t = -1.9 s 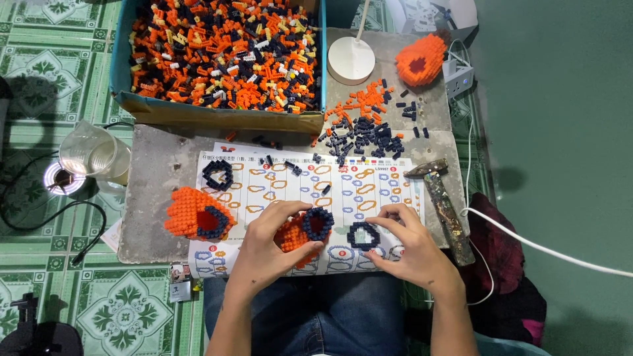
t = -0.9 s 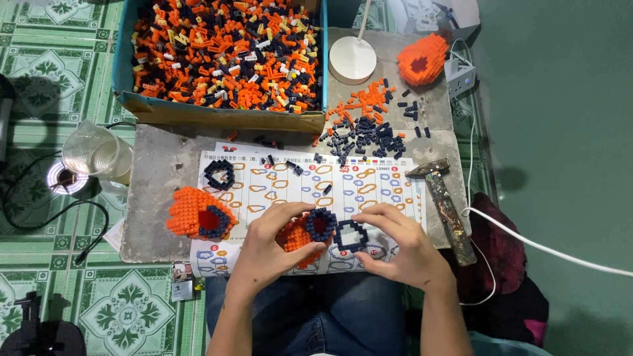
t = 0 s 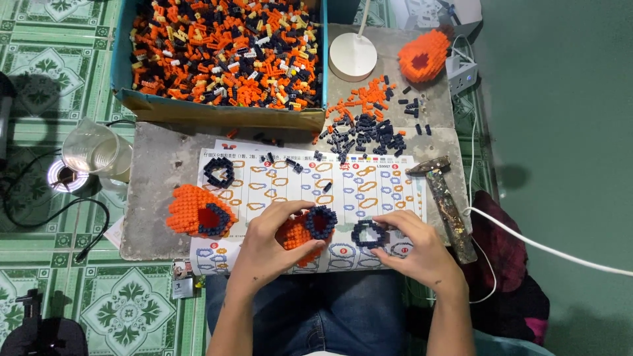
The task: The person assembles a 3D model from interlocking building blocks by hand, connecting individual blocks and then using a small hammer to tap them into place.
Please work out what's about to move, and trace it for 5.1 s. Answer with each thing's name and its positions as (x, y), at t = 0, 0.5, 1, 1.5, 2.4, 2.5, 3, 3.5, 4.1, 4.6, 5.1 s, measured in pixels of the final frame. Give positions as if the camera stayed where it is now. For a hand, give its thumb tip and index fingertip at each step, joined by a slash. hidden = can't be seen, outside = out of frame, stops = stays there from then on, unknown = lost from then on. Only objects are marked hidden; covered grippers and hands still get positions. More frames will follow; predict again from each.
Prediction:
navy block ring: (369, 234) (372, 240) (369, 239) (332, 225) (326, 219) (326, 220) (326, 219) (324, 220) (324, 219) (322, 222) (322, 224)
left hand: (319, 247)/(313, 204) (318, 246)/(314, 204) (318, 245)/(313, 204) (319, 248)/(315, 202) (315, 236)/(314, 203) (315, 236)/(314, 203) (315, 236)/(315, 204) (313, 237)/(311, 205) (307, 228)/(308, 219) (323, 245)/(316, 220) (323, 244)/(318, 202)
right hand: (377, 255)/(376, 220) (380, 259)/(378, 229) (377, 258)/(373, 227) (341, 248)/(335, 208) (336, 241)/(323, 204) (336, 241)/(323, 204) (335, 242)/(323, 202) (328, 240)/(322, 201) (329, 239)/(322, 200) (338, 246)/(331, 199) (437, 240)/(441, 209)

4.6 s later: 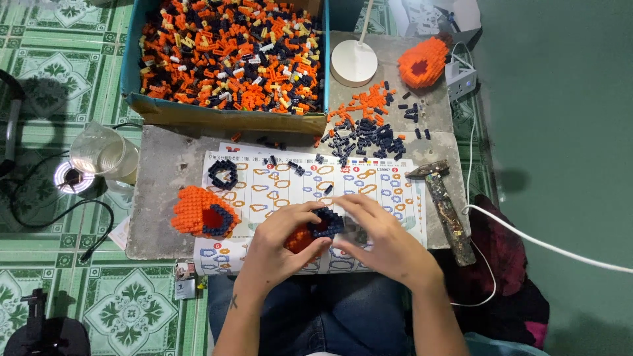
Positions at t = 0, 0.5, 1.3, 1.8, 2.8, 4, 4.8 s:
small worn hammer: (445, 209) (446, 208) (399, 245) (364, 246) (377, 250) (356, 264) (359, 251)
left hand: (326, 245)/(320, 220) (326, 244)/(321, 203) (329, 246)/(322, 205) (329, 246)/(319, 206) (327, 244)/(321, 206) (326, 249)/(321, 205) (327, 247)/(316, 207)
right hand: (341, 247)/(334, 200) (439, 241)/(443, 211) (404, 278)/(405, 248) (378, 281)/(368, 249) (394, 293)/(387, 260) (376, 300)/(365, 269) (373, 287)/(366, 254)

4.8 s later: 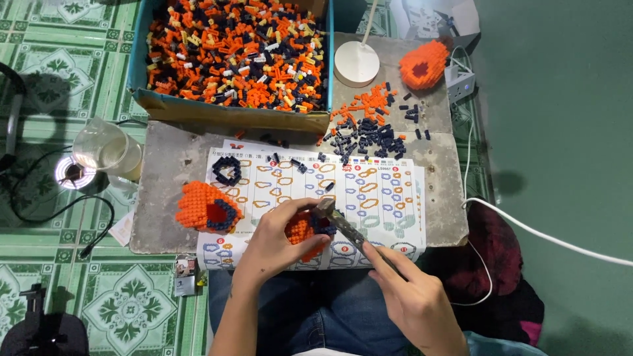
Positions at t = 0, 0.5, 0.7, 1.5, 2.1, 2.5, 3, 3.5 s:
orange block model with navy rim: (308, 229) (309, 228) (309, 227) (313, 220) (298, 217) stops
navy block ring: (324, 220) (326, 218) (326, 217) (322, 214) (309, 208) stops
small worn hammer: (360, 241) (370, 236) (379, 242) (430, 217) (429, 201) stops
left hand: (328, 241)/(318, 202) (326, 240)/(320, 202) (326, 239)/(319, 200) (328, 231)/(320, 194) (320, 227)/(305, 189) stops
right hand: (373, 279)/(366, 246) (384, 275)/(379, 243) (394, 280)/(391, 252) (436, 251)/(431, 221) (431, 238)/(430, 207) (428, 228)/(434, 204) stops

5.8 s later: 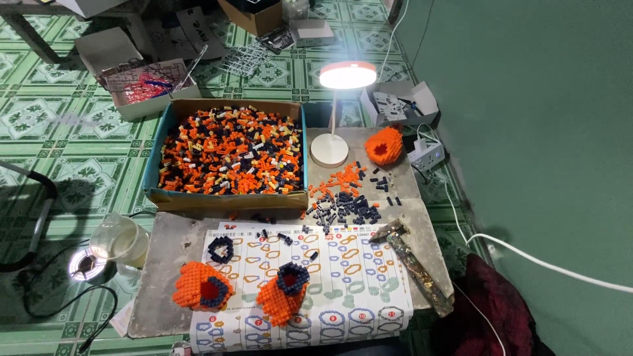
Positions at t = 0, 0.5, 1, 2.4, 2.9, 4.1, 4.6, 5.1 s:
orange block model with navy rim: (283, 294) (283, 294) (283, 294) (278, 275) (267, 281) stops
navy block ring: (292, 278) (292, 278) (292, 278) (280, 262) stops

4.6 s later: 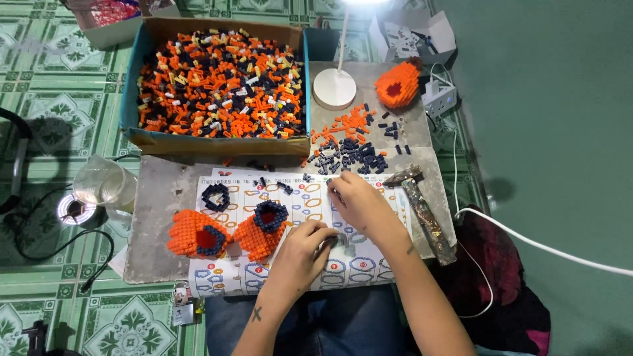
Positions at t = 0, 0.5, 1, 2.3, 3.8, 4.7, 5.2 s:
left hand: (329, 246)/(336, 234) (329, 246)/(333, 235) (324, 247)/(330, 234) (320, 248)/(326, 236) (319, 246)/(327, 233) (320, 248)/(327, 233) (317, 252)/(327, 231)
right hand: (332, 193)/(334, 190) (353, 218)/(348, 211) (353, 219)/(346, 211) (310, 180)/(307, 170) (305, 173)/(308, 171) (267, 167)/(270, 166) (247, 166)/(246, 165)

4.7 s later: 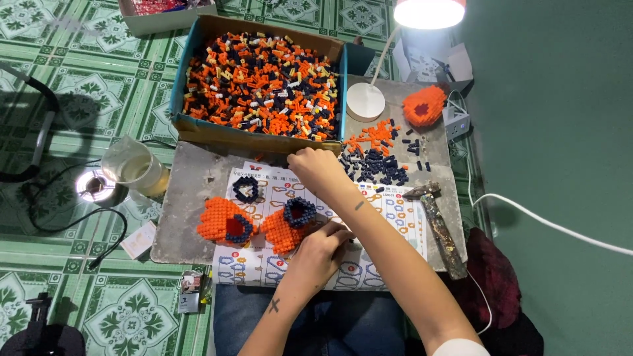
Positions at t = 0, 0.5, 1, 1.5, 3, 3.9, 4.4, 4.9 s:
orange block model with navy rim: (287, 226) (287, 226) (287, 226) (287, 226) (320, 235) (311, 221) (302, 220) (302, 220)
navy block ring: (299, 212) (299, 212) (299, 212) (299, 212) (324, 224) (314, 208) stops
left hand: (343, 249)/(351, 236) (339, 253)/(352, 234) (345, 248)/(350, 239) (349, 246)/(351, 237) (337, 239)/(317, 202) (329, 225)/(321, 196) (365, 242)/(373, 233) (356, 248)/(362, 237)
right hand: (297, 166)/(300, 166) (280, 163)/(279, 161) (350, 183)/(347, 172) (385, 202)/(380, 187) (368, 262)/(365, 247) (366, 243)/(361, 233) (372, 195)/(373, 191) (387, 252)/(382, 250)

